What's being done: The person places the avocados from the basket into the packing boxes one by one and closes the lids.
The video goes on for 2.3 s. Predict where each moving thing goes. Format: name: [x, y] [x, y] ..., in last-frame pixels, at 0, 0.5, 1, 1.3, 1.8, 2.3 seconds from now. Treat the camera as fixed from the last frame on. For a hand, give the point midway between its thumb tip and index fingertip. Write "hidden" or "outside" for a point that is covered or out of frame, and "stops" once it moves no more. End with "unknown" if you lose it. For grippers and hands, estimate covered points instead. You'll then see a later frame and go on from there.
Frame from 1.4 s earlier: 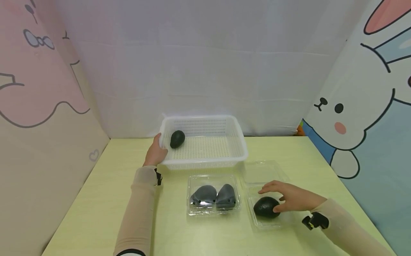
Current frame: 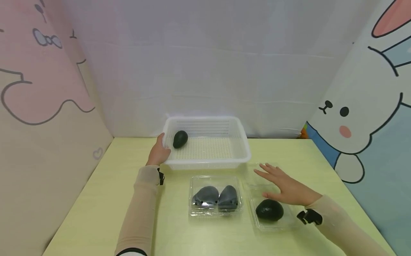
right hand: [257, 182] [251, 173] [245, 165] [241, 162] [236, 159] unknown

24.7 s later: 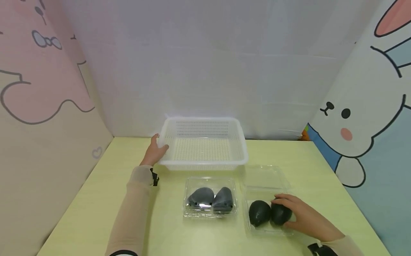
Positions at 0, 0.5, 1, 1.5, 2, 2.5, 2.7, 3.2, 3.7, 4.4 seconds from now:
left hand: [161, 139] [154, 151] [168, 171] [197, 169] [219, 165] [244, 163] [250, 168] [255, 175] [253, 179] [258, 172]
right hand: [276, 215] [275, 207] [283, 195] [289, 185] [287, 180] [289, 174] [286, 173] [282, 178] [291, 184] [300, 183]

